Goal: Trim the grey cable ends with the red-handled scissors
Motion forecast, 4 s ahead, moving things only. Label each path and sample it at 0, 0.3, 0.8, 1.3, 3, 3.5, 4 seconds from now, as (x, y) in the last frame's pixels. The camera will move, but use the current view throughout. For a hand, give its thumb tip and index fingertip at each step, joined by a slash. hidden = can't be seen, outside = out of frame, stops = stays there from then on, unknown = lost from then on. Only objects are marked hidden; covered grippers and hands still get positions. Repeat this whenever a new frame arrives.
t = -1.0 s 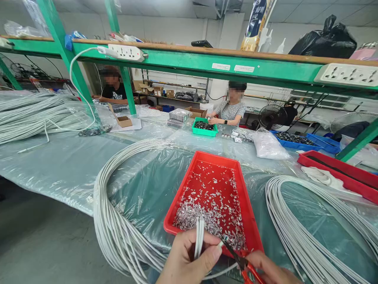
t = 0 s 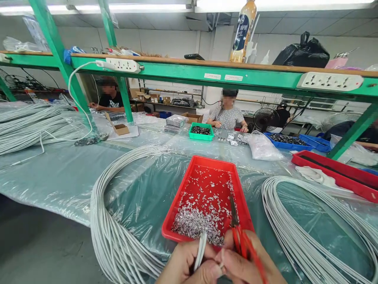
red-handled scissors: hidden (244, 245) (254, 212) (234, 223) hidden hidden (235, 223)
bunch of grey cables: (201, 250) (205, 243) (212, 249) (201, 227) (198, 237) (204, 243) (208, 247)
left hand: (223, 262)/(219, 277) (227, 253)/(214, 257) (218, 260)/(215, 275) (216, 231)/(210, 236) (222, 242)/(215, 248) (212, 249)/(209, 271) unknown

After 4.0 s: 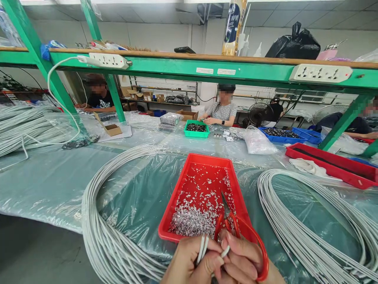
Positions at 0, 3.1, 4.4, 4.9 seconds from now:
bunch of grey cables: (204, 248) (208, 242) (203, 245) (200, 247)
right hand: (228, 233)/(241, 272) (218, 224)/(220, 241) unknown

